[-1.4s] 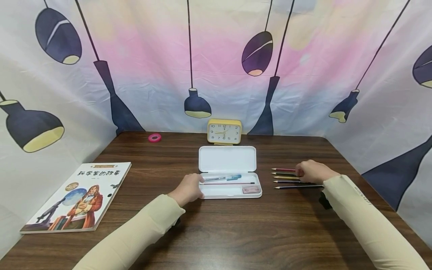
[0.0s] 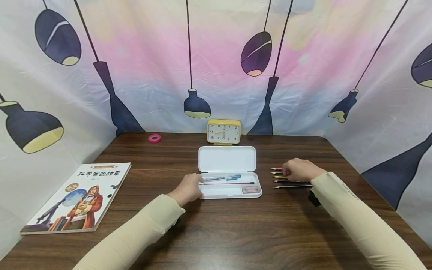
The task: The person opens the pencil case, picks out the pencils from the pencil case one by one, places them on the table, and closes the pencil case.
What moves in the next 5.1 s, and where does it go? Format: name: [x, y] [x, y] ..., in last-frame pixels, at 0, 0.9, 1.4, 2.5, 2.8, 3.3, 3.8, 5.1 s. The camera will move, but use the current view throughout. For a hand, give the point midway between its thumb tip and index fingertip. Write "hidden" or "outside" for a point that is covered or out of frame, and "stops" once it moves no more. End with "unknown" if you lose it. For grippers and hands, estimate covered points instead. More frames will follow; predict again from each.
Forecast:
red striped pencil: [227, 184] [227, 184] [227, 184] [227, 184] [227, 184] [227, 183] [229, 181] [245, 174]
right hand: [283, 178] [273, 178] [265, 178] [239, 182] [236, 183] [234, 182] [236, 183] [252, 177]

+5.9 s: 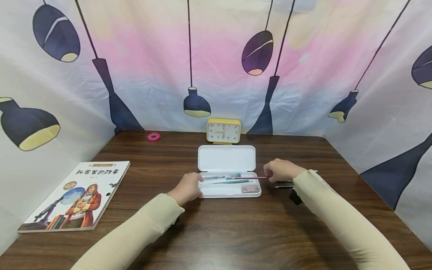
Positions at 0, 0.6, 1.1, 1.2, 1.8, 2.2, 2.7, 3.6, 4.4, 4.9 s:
red striped pencil: [257, 178] [266, 180] [271, 181] [271, 181] [278, 182] [283, 185] [288, 186] [298, 188] [300, 190] [300, 190]
right hand: [265, 180] [274, 182] [276, 182] [277, 183] [283, 185] [287, 186] [292, 187] [303, 190] stops

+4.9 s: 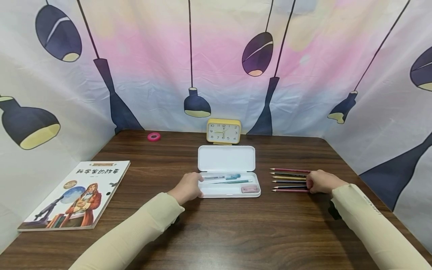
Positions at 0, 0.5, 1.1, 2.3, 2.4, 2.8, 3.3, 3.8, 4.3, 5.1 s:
right hand: [306, 191] [298, 189] [288, 186] [274, 184] [273, 183] [265, 182] [252, 182] [244, 180] [236, 181] [234, 181]

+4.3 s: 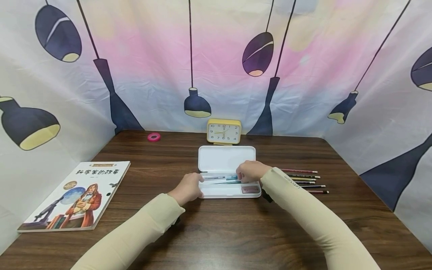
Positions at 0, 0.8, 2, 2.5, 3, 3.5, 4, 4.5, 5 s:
teal pencil: [230, 183] [230, 181] [249, 179] [254, 180] [259, 180] [266, 181] [273, 183] [280, 186] [290, 188]
right hand: [237, 182] [235, 181] [257, 180] [262, 182] [267, 183] [273, 183] [279, 186] [288, 189] [298, 192]

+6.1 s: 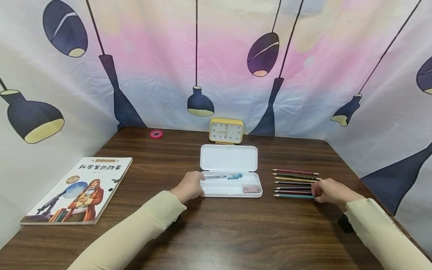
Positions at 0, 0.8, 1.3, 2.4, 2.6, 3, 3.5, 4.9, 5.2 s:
left hand: [199, 188] [199, 188] [199, 188] [195, 162] [194, 168] [194, 177] [195, 186] stops
right hand: [311, 201] [313, 202] [313, 201] [284, 155] [268, 154] [249, 150] [239, 146] [242, 151] [244, 153]

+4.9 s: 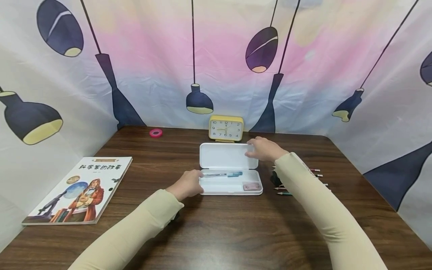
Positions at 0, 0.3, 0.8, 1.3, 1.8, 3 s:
white hinged pencil case: [230, 171] [230, 172] [230, 178] [230, 180] stops
right hand: [241, 149] [243, 151] [248, 164] [249, 171] [250, 179] [251, 185]

